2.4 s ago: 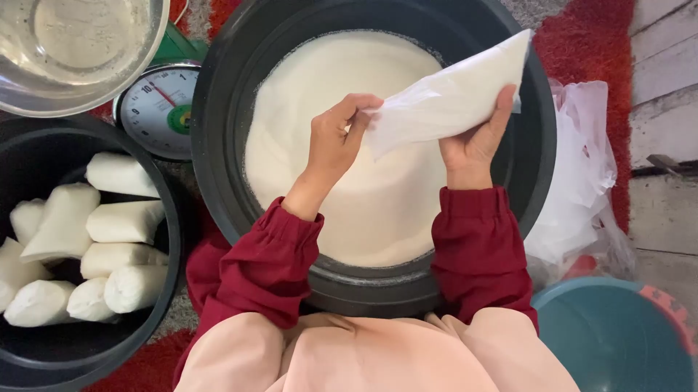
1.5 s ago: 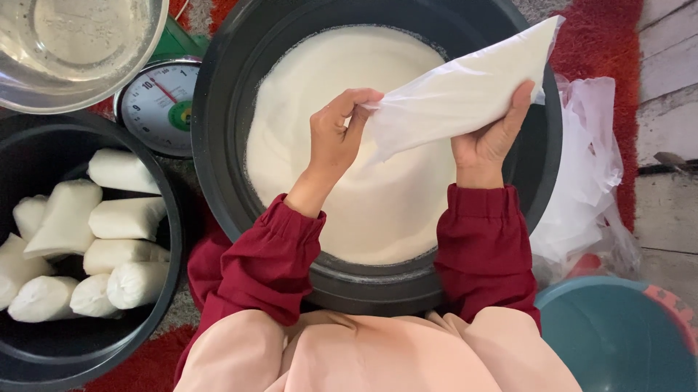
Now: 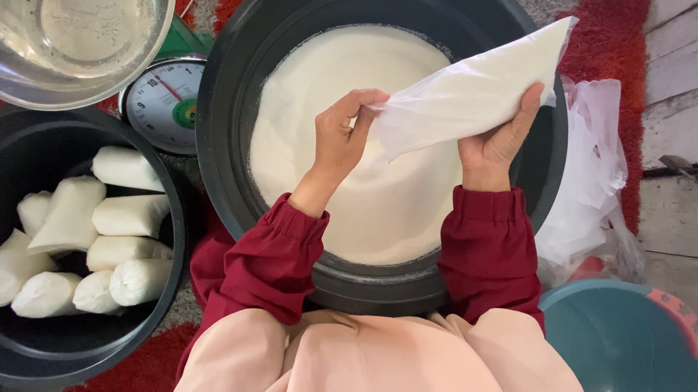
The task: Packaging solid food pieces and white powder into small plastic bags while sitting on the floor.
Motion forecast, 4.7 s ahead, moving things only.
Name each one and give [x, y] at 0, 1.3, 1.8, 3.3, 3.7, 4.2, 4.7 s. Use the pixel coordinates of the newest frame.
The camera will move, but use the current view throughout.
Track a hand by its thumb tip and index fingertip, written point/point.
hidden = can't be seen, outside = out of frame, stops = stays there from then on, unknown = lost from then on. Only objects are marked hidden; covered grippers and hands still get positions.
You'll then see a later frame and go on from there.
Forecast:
clear plastic bag of white powder: [471, 94] [475, 93] [481, 93] [494, 96] [496, 96] [500, 96] [502, 97]
left hand: [372, 99]/[386, 97] [373, 101]/[385, 98] [373, 100]/[385, 98] [385, 121]/[399, 111] stops
right hand: [542, 95]/[513, 76] [544, 96]/[520, 75] [550, 100]/[525, 74] [567, 102]/[544, 69] [566, 104]/[547, 72] [571, 107]/[552, 75] [570, 109]/[553, 77]

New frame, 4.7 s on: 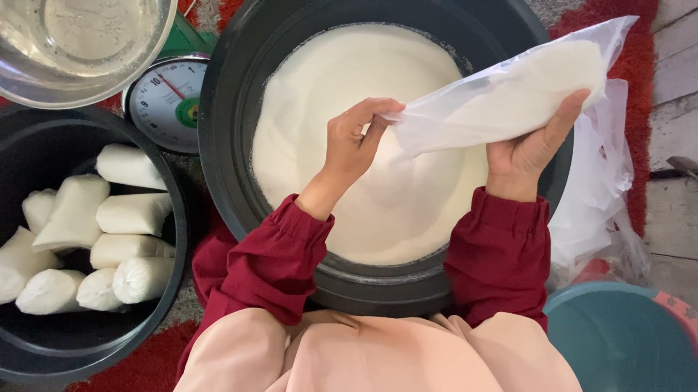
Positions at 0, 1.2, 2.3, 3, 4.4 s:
clear plastic bag of white powder: [508, 96] [499, 99] [491, 106] [486, 112] [456, 132]
left hand: [385, 118]/[399, 108] [374, 122]/[384, 114] [365, 123]/[375, 121] [360, 117]/[374, 121] [359, 112]/[370, 105]
right hand: [578, 109]/[561, 75] [566, 110]/[548, 76] [565, 112]/[539, 80] [561, 125]/[542, 84] [505, 148]/[511, 131]

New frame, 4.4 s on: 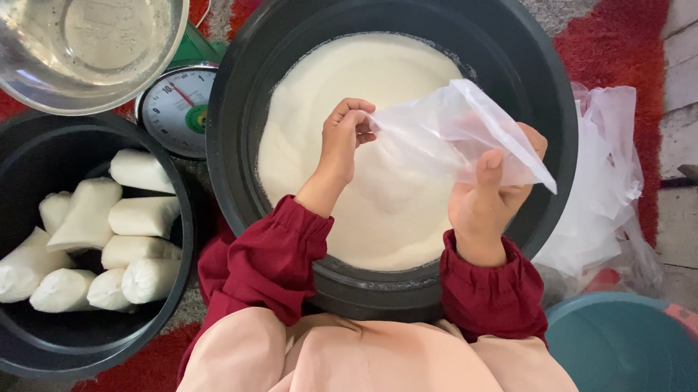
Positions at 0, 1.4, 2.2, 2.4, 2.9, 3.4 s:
clear plastic bag of white powder: [456, 136] [519, 106] [454, 156] [461, 148] [451, 134] [435, 137]
left hand: [362, 117]/[372, 110] [400, 143]/[409, 104] [379, 117]/[385, 102] [370, 106]/[378, 85] [381, 118]/[367, 77] [354, 109]/[360, 118]
right hand: [501, 150]/[508, 134] [549, 139]/[584, 98] [513, 166]/[521, 150] [525, 150]/[531, 130] [517, 123]/[532, 107] [511, 121]/[535, 97]

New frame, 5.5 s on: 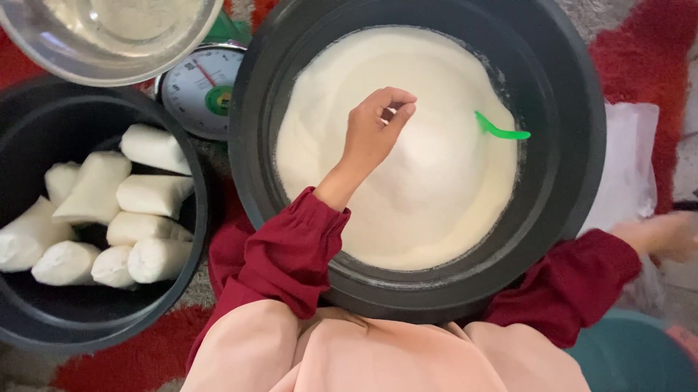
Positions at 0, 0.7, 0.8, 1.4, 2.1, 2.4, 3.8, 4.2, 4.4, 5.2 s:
knotted plastic bag of white powder: [159, 260] [159, 260] [159, 260] [145, 244] [136, 230] [232, 183] [423, 141] [429, 132] [425, 139] [421, 143]
left hand: [411, 109]/[414, 106] [385, 110]/[396, 93] [375, 111]/[367, 77] [154, 236]/[116, 225] [143, 244]/[91, 221] [241, 200]/[195, 161] [419, 149]/[411, 132] [418, 133]/[416, 133] [416, 122]/[416, 127] [417, 146]/[418, 139]
right hand: [655, 221]/[670, 215] [455, 126]/[454, 108] [468, 120]/[463, 106] [457, 120]/[454, 109] [463, 120]/[460, 110] [469, 117]/[465, 107] [434, 145]/[435, 130] [432, 134]/[433, 131] [443, 129]/[435, 127] [428, 136]/[429, 130]

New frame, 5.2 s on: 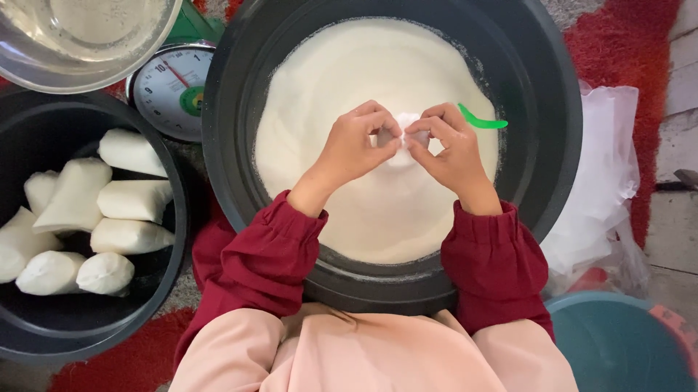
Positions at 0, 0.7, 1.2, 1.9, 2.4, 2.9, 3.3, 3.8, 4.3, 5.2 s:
knotted plastic bag of white powder: [402, 140] [404, 145] [403, 149] [402, 147] [404, 148] [404, 148] [401, 147] [404, 147] [407, 147] [402, 155]
left hand: [397, 145]/[397, 138] [395, 147]/[395, 146] [398, 149]/[398, 145] [392, 155]/[403, 137] [390, 148]/[395, 143] [388, 139]/[389, 141] [392, 151]/[403, 140] [388, 141]/[406, 135] [405, 144]/[406, 140] [393, 159]/[394, 154]
right hand: [407, 134]/[407, 129] [410, 139]/[413, 143] [410, 137]/[410, 133] [417, 134]/[415, 129] [409, 145]/[416, 137] [423, 141]/[422, 144] [412, 142]/[411, 134] [419, 135]/[421, 132] [423, 136]/[422, 133] [406, 155]/[413, 149]

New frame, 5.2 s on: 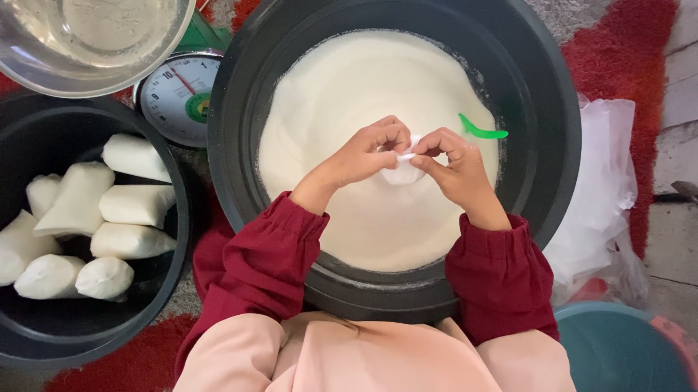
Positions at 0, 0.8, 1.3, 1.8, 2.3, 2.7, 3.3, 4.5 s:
knotted plastic bag of white powder: [404, 160] [407, 160] [406, 160] [407, 157] [412, 155] [415, 156] [418, 154] [416, 161]
left hand: [395, 163]/[396, 159] [405, 150]/[402, 154] [411, 165]/[409, 144] [409, 146]/[412, 143] [409, 139]/[410, 136] [403, 132]/[408, 133] [407, 138]/[415, 141] [377, 131]/[394, 148]
right hand: [407, 160]/[414, 154] [420, 153]/[423, 148] [414, 153]/[420, 140] [422, 152]/[431, 137] [444, 138]/[448, 136] [454, 137]/[454, 132] [459, 138]/[456, 130] [445, 139]/[449, 142]

